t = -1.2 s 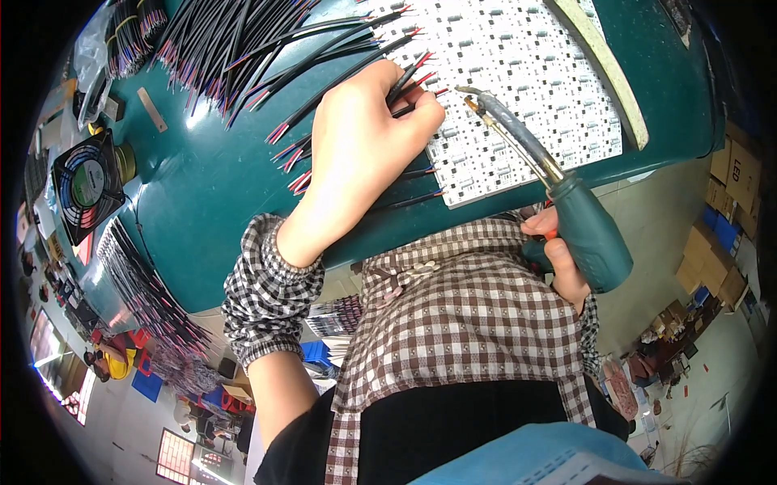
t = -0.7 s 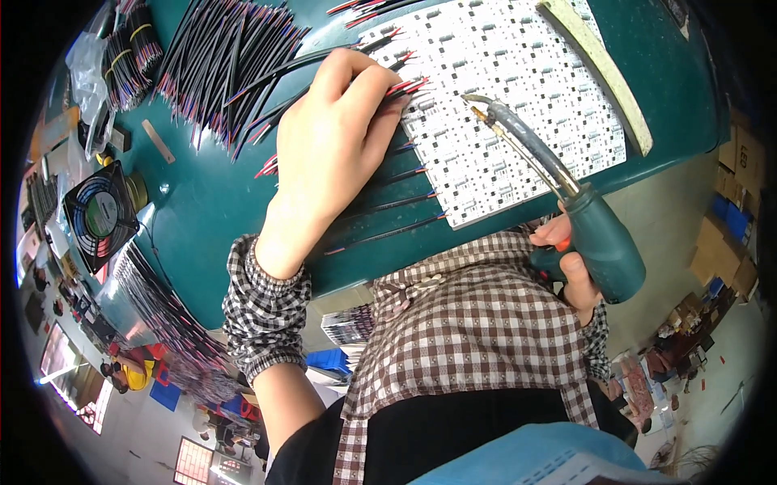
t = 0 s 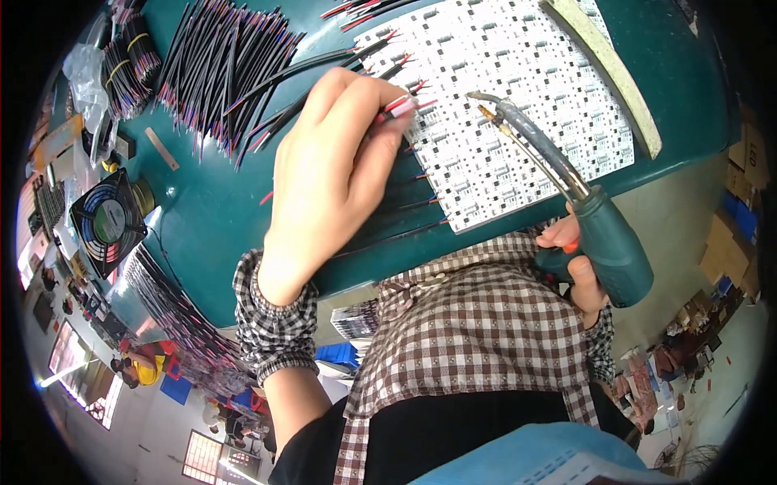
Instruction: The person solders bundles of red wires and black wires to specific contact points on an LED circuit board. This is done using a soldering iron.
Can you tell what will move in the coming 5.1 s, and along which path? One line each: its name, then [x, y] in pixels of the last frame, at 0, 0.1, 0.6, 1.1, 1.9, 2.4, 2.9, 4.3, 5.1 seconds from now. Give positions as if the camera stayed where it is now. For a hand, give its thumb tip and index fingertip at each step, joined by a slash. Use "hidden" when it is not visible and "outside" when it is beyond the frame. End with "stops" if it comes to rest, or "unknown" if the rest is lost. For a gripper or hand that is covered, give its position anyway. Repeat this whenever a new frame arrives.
green-handled soldering gun: [592, 205] [585, 205] [551, 212] [537, 210] [529, 204] [530, 209] [532, 205] [531, 199] [533, 188]
handful of black cables with red wire tips: [336, 152] [358, 171] [353, 171] [348, 173] [344, 171] [339, 171] [339, 172] [342, 164] [353, 161]
left hand: [395, 131]/[394, 108] [409, 156]/[408, 140] [407, 144]/[392, 141] [402, 145]/[385, 143] [395, 143]/[381, 139] [390, 144]/[376, 138] [391, 141]/[374, 139] [393, 136]/[375, 133] [403, 129]/[384, 131]
right hand: [571, 266]/[559, 204] [564, 267]/[552, 206] [515, 264]/[534, 214] [502, 261]/[526, 216] [493, 254]/[517, 210] [492, 257]/[513, 211] [493, 255]/[516, 204] [490, 250]/[519, 195] [498, 245]/[523, 194]

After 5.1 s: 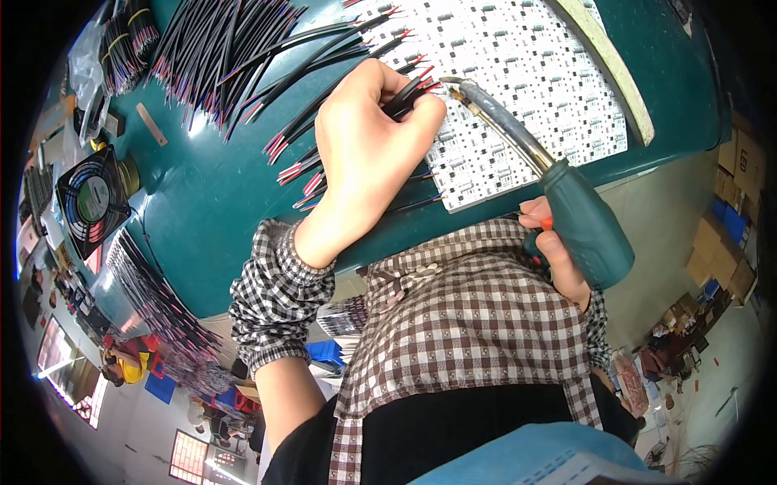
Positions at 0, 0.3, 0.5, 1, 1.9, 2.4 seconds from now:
green-handled soldering gun: [560, 179] [556, 174] [549, 181] [571, 192] [579, 189] [576, 185]
handful of black cables with red wire tips: [358, 136] [362, 131] [357, 135] [363, 136] [379, 128] [377, 129]
left hand: [421, 102]/[398, 102] [422, 97]/[399, 98] [418, 101]/[395, 101] [427, 104]/[401, 101] [415, 118]/[462, 95] [423, 122]/[463, 93]
right hand: [518, 240]/[547, 185] [516, 233]/[544, 183] [507, 242]/[532, 196] [524, 248]/[556, 185] [539, 242]/[564, 193] [560, 234]/[553, 210]

